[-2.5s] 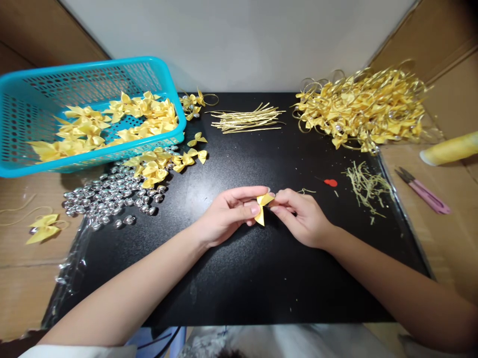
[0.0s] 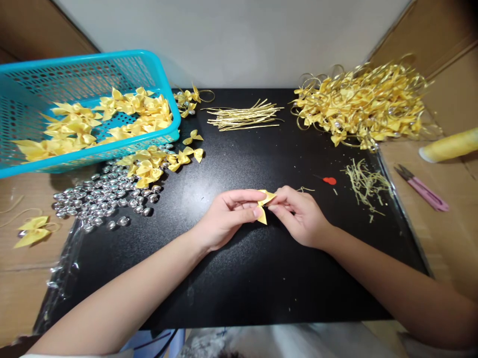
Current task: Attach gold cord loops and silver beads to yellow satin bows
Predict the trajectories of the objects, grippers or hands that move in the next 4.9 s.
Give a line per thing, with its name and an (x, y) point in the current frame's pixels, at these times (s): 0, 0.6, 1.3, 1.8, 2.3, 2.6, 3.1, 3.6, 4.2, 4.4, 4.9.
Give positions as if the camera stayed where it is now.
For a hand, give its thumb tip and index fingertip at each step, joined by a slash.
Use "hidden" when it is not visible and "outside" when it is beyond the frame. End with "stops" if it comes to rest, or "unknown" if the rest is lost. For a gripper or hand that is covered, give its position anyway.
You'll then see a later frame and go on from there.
left hand: (267, 214)/(264, 197) (267, 212)/(264, 195) (267, 214)/(270, 197) (270, 213)/(271, 196) (267, 206)/(270, 196) (263, 205)/(269, 196) (264, 205)/(267, 195) (261, 202)/(262, 191) (267, 211)/(265, 192) stops

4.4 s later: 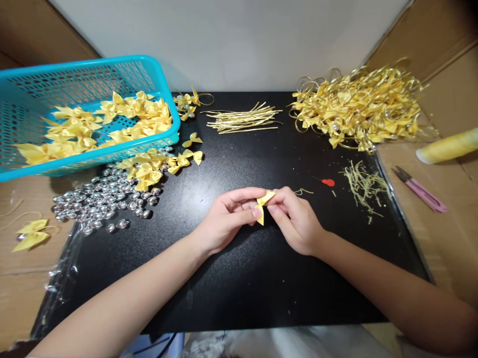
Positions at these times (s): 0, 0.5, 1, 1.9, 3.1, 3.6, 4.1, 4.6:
left hand: (266, 213)/(264, 194) (268, 214)/(268, 196) (269, 215)/(268, 198) (268, 214)/(268, 205) (262, 210)/(264, 197) (263, 209)/(263, 196) (265, 212)/(265, 198) (263, 209)/(259, 202)

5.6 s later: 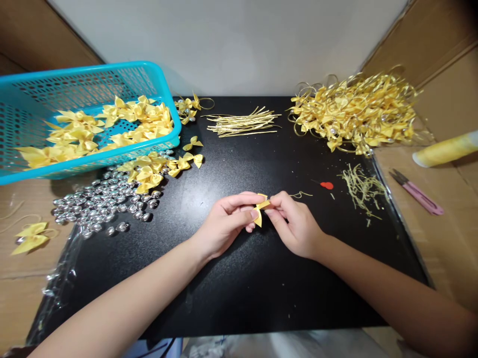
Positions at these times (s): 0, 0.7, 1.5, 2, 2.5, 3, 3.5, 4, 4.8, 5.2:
left hand: (263, 214)/(265, 202) (265, 214)/(264, 203) (264, 215)/(261, 208) (267, 215)/(267, 206) (264, 213)/(262, 204) (263, 213)/(262, 203) (263, 213)/(261, 203) (265, 215)/(264, 204) (265, 216)/(265, 210) (262, 220)/(265, 214)

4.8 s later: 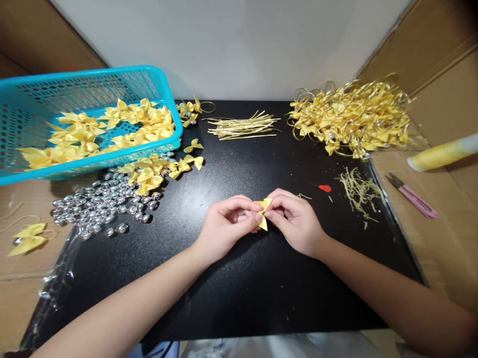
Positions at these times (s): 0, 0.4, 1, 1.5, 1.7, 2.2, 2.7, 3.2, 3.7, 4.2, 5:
right hand: (264, 211)/(267, 220) (262, 211)/(261, 219) (262, 211)/(263, 221) (261, 211)/(262, 221) (262, 212)/(263, 222) (261, 212)/(261, 222) (261, 212)/(262, 220) (261, 212)/(261, 220) (262, 213)/(262, 220) (274, 211)/(271, 216) (271, 214)/(268, 219)

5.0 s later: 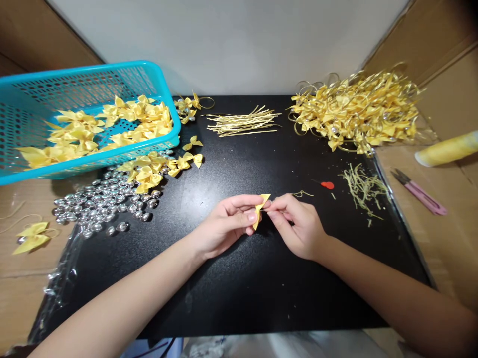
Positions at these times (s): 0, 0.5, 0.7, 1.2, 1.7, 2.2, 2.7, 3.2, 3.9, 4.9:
needle with yellow thread: (266, 210) (266, 210) (266, 211) (265, 208) (264, 207) (262, 207) (261, 206) (265, 205) (265, 200) (269, 198)
right hand: (271, 212)/(268, 218) (271, 211)/(267, 218) (271, 211)/(268, 218) (264, 210)/(266, 216) (265, 211)/(268, 218) (264, 210)/(269, 220) (265, 212)/(260, 215) (265, 211)/(258, 219) (271, 200)/(267, 203) (263, 211)/(258, 214)

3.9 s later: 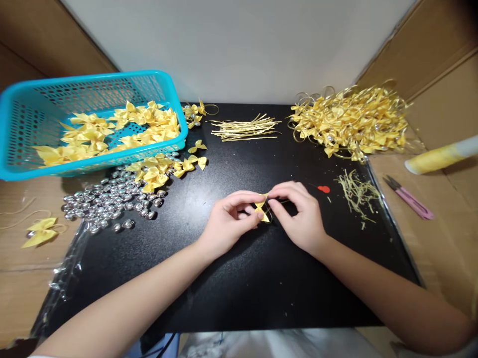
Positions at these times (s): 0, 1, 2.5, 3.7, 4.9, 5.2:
yellow satin bow: (262, 212) (264, 215) (257, 207) (272, 221) (263, 225) (262, 244)
needle with yellow thread: (265, 201) (269, 199) (330, 198) (318, 193) (307, 197) (304, 204)
left hand: (268, 217)/(267, 203) (270, 220)/(271, 204) (260, 210)/(264, 199) (278, 228)/(278, 236) (265, 224)/(262, 227) (268, 237)/(260, 240)
right hand: (271, 201)/(267, 204) (264, 211)/(259, 213) (442, 181)/(447, 179) (374, 162)/(379, 162) (338, 171)/(342, 171) (333, 171)/(338, 174)

